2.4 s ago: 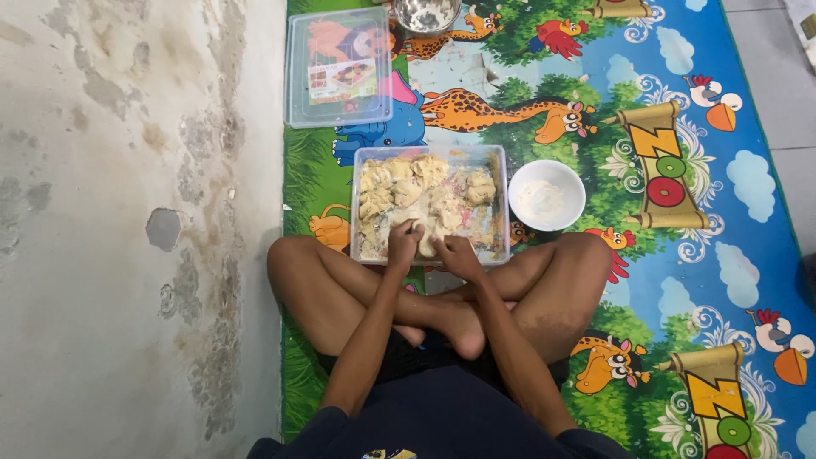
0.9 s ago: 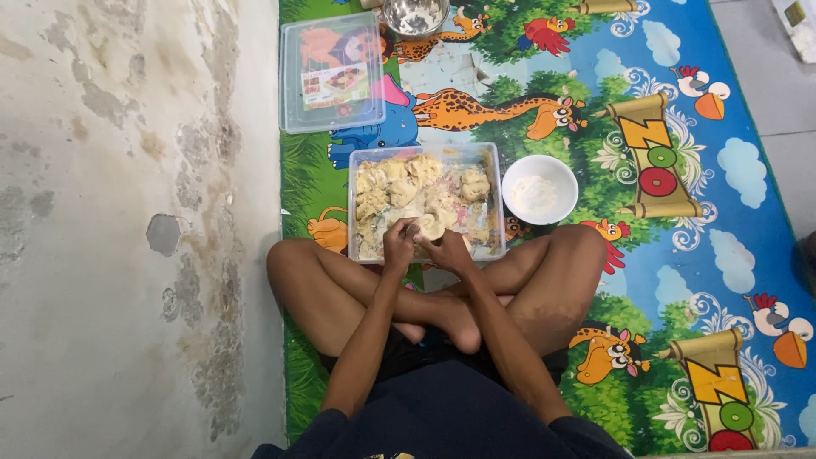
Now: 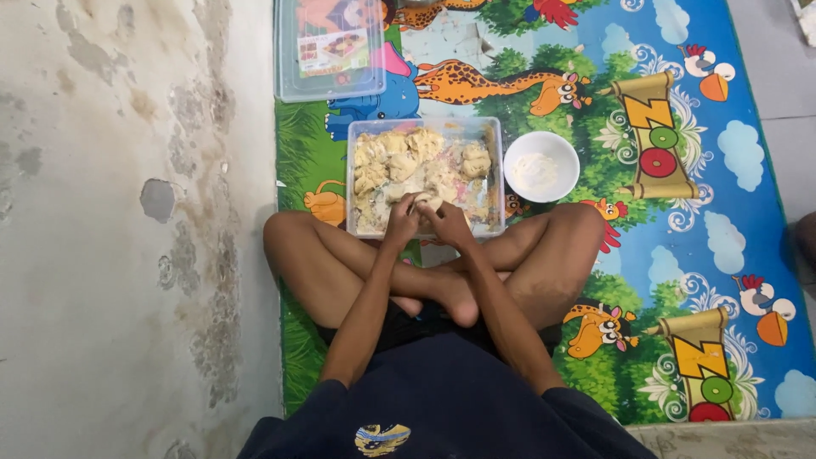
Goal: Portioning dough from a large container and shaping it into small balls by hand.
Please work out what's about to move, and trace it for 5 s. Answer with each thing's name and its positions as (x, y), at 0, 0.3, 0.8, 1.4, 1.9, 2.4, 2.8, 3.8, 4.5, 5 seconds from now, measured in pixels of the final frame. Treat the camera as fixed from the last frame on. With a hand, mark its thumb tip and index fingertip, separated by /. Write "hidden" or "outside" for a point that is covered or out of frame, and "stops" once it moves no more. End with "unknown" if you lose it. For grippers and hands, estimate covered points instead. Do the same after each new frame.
left hand: (421, 202)/(427, 194) (435, 204)/(432, 191) (421, 200)/(424, 195) (418, 199)/(419, 192) (450, 211)/(435, 187) (425, 204)/(431, 195) (439, 206)/(431, 194) (425, 206)/(422, 195) (442, 205)/(427, 189) (425, 210)/(435, 192)
right hand: (421, 205)/(438, 225) (445, 195)/(441, 220) (426, 208)/(444, 227) (439, 211)/(433, 221) (446, 195)/(443, 218) (429, 207)/(445, 229) (439, 201)/(440, 221) (434, 209)/(440, 225) (441, 201)/(444, 226) (435, 212)/(439, 228)

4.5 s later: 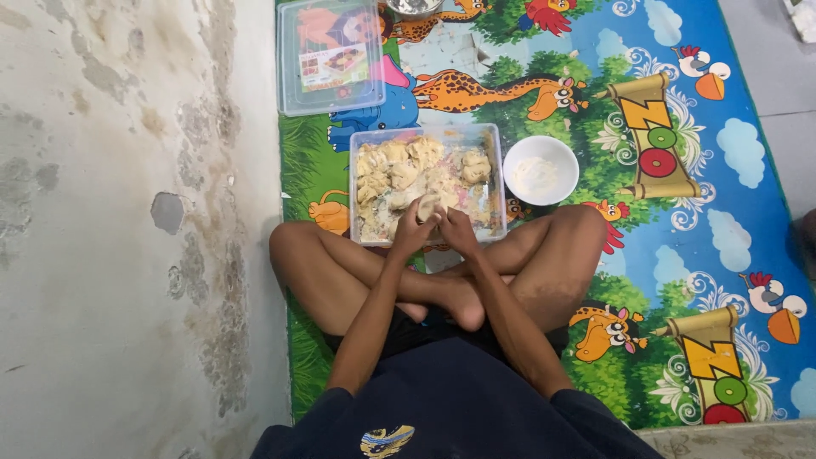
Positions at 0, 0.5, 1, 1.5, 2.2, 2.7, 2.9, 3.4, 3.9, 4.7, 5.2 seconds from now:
small piece of pale dough: (430, 207) (434, 209) (427, 206) (425, 199) (424, 193) (428, 190) (436, 187) (437, 188) (438, 191) (424, 188) (435, 184)
left hand: (440, 208)/(425, 194) (424, 215)/(433, 197) (442, 209)/(434, 191) (421, 192)/(428, 187) (415, 177)/(422, 188) (410, 176)/(424, 174) (412, 180)/(427, 181) (435, 192)/(428, 185) (416, 186)/(430, 185) (415, 187)/(421, 184) (418, 187)/(423, 182)
right hand: (439, 205)/(443, 229) (433, 215)/(438, 232) (450, 202)/(440, 228) (452, 196)/(448, 186) (524, 191)/(526, 168) (530, 184)/(527, 182) (539, 174)/(540, 168) (547, 162)/(553, 158) (447, 163)/(444, 160) (424, 168)/(413, 162) (441, 189)/(432, 195)

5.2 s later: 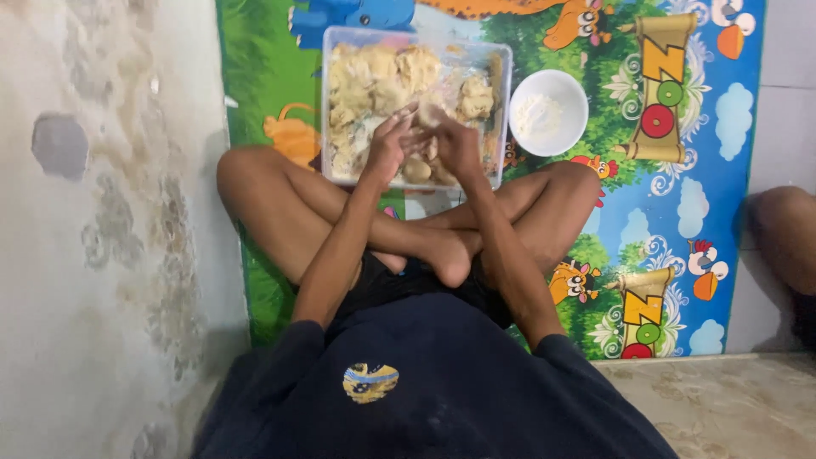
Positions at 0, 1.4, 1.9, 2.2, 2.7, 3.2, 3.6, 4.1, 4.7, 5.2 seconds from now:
small piece of pale dough: (431, 117) (420, 119) (419, 131) (404, 131) (401, 130) (404, 134) (379, 129) (414, 117) (402, 118) (416, 136)
left hand: (408, 117)/(413, 106) (407, 120)/(404, 110) (406, 121)/(406, 112) (412, 117)/(407, 112) (369, 99)/(398, 112) (396, 107)/(414, 122) (372, 100)/(381, 120) (389, 112)/(399, 108) (377, 114)/(377, 97) (413, 117)/(398, 110)
right hand: (438, 128)/(426, 133) (425, 130)/(434, 110) (424, 129)/(426, 154) (408, 145)/(413, 156) (405, 143)/(413, 114) (411, 133)/(442, 111) (430, 127)/(443, 113) (446, 122)/(442, 113) (415, 138)/(420, 127) (405, 148)/(431, 111)

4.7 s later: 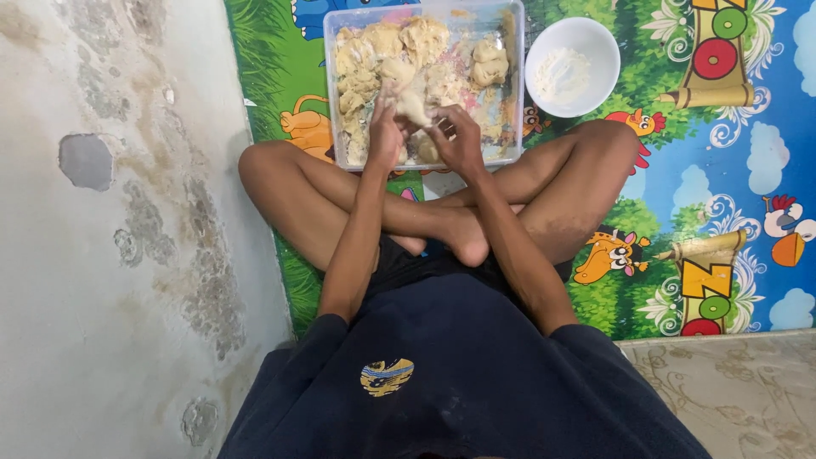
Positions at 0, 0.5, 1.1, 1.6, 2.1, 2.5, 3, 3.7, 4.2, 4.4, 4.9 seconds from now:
small piece of pale dough: (413, 102) (427, 120) (414, 105) (431, 103) (462, 109) (477, 87) (436, 92) (421, 115) (383, 107) (378, 112) (407, 90)
left hand: (391, 101)/(389, 83) (420, 101)/(409, 94) (393, 100)/(381, 94) (392, 96)/(422, 95) (368, 93)/(368, 87) (356, 93)/(360, 88) (373, 98)/(379, 89) (398, 97)/(420, 89) (351, 87)/(389, 83) (361, 83)/(382, 106) (366, 83)/(397, 69)
right hand: (424, 123)/(427, 111) (415, 134)/(440, 92) (418, 135)/(428, 89) (425, 124)/(440, 90) (443, 109)/(457, 93) (466, 81)/(476, 72) (448, 57)/(442, 47) (463, 96)/(449, 113) (399, 112)/(396, 99) (399, 122)/(395, 121) (404, 112)/(423, 77)

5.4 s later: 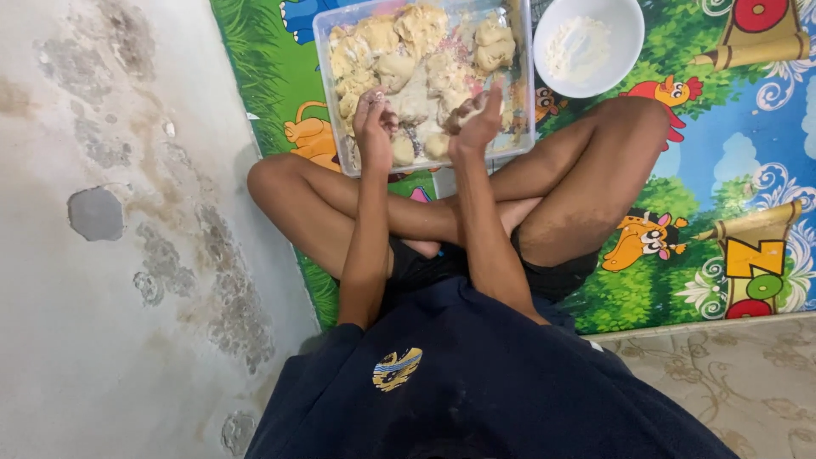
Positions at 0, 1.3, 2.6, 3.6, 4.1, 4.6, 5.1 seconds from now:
small piece of pale dough: (469, 112) (443, 93) (422, 114) (434, 106) (420, 113) (426, 107) (419, 101)
left hand: (381, 103)/(382, 87) (418, 132)/(424, 91) (409, 108)/(419, 101) (410, 109)/(425, 116) (395, 109)/(410, 140) (417, 110)/(429, 133) (402, 105)/(425, 116)
right hand: (501, 83)/(484, 103) (449, 93)/(446, 79) (425, 103)/(422, 94) (454, 93)/(432, 114) (445, 107)/(427, 117) (431, 100)/(433, 130) (416, 108)/(434, 143)

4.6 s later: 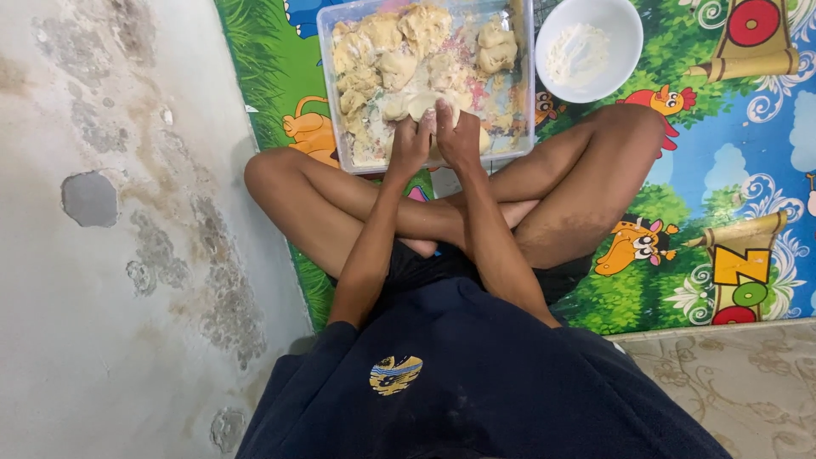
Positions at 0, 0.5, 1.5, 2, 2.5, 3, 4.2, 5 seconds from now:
left hand: (425, 110)/(435, 133) (410, 104)/(431, 117) (421, 109)/(428, 123) (426, 111)/(427, 98) (405, 112)/(410, 95) (406, 104)/(410, 100) (406, 102)/(416, 88) (428, 116)/(430, 102)
right hand: (440, 101)/(439, 131) (424, 108)/(440, 144) (444, 100)/(446, 131) (452, 99)/(449, 128) (430, 114)/(435, 135) (435, 110)/(435, 134) (440, 108)/(441, 132) (459, 102)/(444, 109)

